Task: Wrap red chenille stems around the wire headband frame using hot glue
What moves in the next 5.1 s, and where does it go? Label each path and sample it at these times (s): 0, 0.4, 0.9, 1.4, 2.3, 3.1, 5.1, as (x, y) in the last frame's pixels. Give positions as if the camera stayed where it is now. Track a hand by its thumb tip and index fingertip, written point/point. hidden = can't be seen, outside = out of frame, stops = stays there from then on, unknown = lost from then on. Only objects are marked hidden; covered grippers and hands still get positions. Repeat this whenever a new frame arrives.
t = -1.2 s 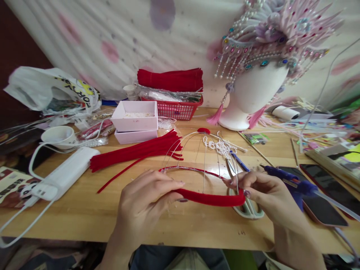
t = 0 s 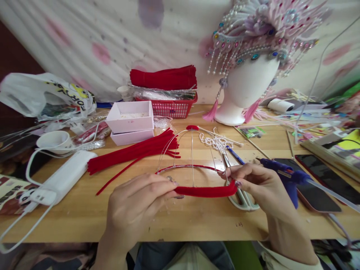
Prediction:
left hand: (176, 189)/(179, 190) (178, 190)/(178, 188) (174, 189)/(171, 187) (170, 187)/(167, 177) (195, 197)/(200, 195) (178, 193)/(195, 196) (152, 175)/(159, 179)
right hand: (233, 180)/(237, 183) (233, 180)/(236, 183) (231, 182)/(235, 184) (231, 185)/(235, 188) (233, 192)/(225, 195) (221, 196)/(217, 195) unknown

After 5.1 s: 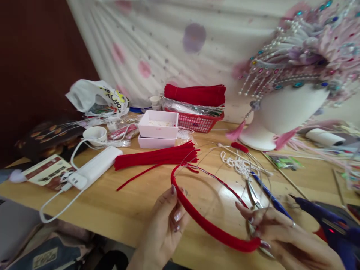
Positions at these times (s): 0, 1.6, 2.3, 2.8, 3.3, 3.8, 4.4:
wire headband frame with red chenille rim: (218, 197) (203, 180) (206, 180) stops
blue hot glue gun: (332, 225) (350, 231) outside outside (303, 261) (339, 227) (335, 228)
left hand: (179, 187)/(180, 192) (214, 215)/(206, 219) (212, 210)/(204, 212) (214, 210)/(209, 212) (214, 212)/(209, 215) (211, 213)/(207, 215) (214, 215)/(206, 216)

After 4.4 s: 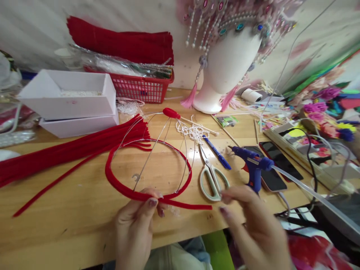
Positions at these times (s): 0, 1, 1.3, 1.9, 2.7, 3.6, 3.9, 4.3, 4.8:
wire headband frame with red chenille rim: (151, 160) (151, 160) (158, 160) (162, 153) (154, 155) (154, 155) (153, 156) (153, 155) (155, 154)
left hand: (158, 197)/(154, 198) (152, 194)/(150, 190) (145, 185)/(142, 180) (186, 195)/(182, 187) (164, 187)/(155, 186) (157, 187)/(152, 186) (155, 190)/(151, 190) (156, 189)/(154, 190) (158, 188)/(154, 186)
right hand: (224, 207)/(223, 202) (188, 188)/(191, 194) (191, 191)/(199, 195) (186, 187)/(188, 191) (176, 197)/(178, 183) (174, 191)/(169, 194) (170, 199)/(159, 202) (170, 195)/(162, 202) (176, 190)/(169, 199)

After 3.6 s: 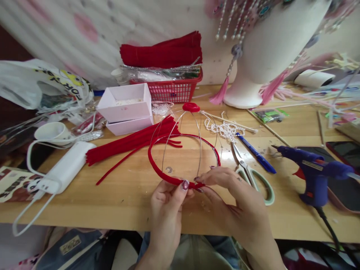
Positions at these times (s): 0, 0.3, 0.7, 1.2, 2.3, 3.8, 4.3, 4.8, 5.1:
wire headband frame with red chenille rim: (184, 150) (184, 151) (184, 150) (186, 149) hidden hidden (176, 179) (174, 176) (176, 171)
right hand: (204, 186)/(200, 186) (201, 191)/(191, 190) (201, 188)/(193, 192) (206, 184)/(200, 191) (229, 158)/(227, 156) (192, 159)/(196, 162) (196, 158)/(197, 162) (204, 148)/(203, 152) (257, 177)/(250, 179)

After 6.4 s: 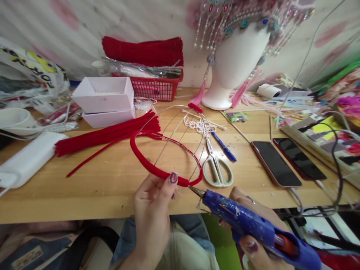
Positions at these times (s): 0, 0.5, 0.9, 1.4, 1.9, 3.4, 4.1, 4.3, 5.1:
wire headband frame with red chenille rim: (168, 149) (168, 147) (168, 148) (168, 148) (166, 147) (156, 144) stops
blue hot glue gun: (256, 229) (245, 219) (246, 219) (257, 220) (268, 156) (251, 150) stops
left hand: (181, 173)/(175, 182) (178, 173)/(173, 176) (177, 172)/(174, 176) (179, 173)/(173, 180) (180, 173)/(170, 178) (158, 169)/(160, 173) (160, 170)/(162, 170) stops
right hand: (246, 239)/(232, 232) (235, 228)/(230, 235) (234, 226)/(231, 232) (243, 225)/(228, 220) (256, 147)/(250, 160) (174, 180)/(171, 175) (176, 177)/(168, 179) (177, 177)/(170, 179) (181, 179)/(169, 178)

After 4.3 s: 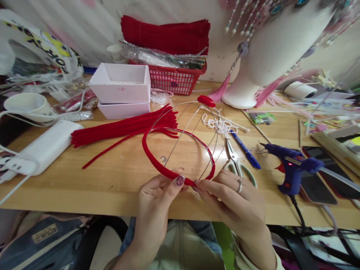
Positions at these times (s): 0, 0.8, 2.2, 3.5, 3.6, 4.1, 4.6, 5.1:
wire headband frame with red chenille rim: (181, 146) (180, 146) (188, 151) stops
left hand: (184, 174)/(183, 172) (185, 174)/(184, 173) (190, 179)/(189, 180) (186, 178)/(181, 176) (187, 178)/(182, 177) (194, 177)/(186, 179) (190, 174)/(183, 175) (188, 175)/(185, 175)
right hand: (202, 184)/(196, 187) (207, 187)/(196, 187) (204, 189)/(203, 186) (211, 190)/(206, 191) (211, 190)/(203, 191) (213, 190)/(204, 192) (211, 191)/(209, 194) (213, 187)/(203, 191)

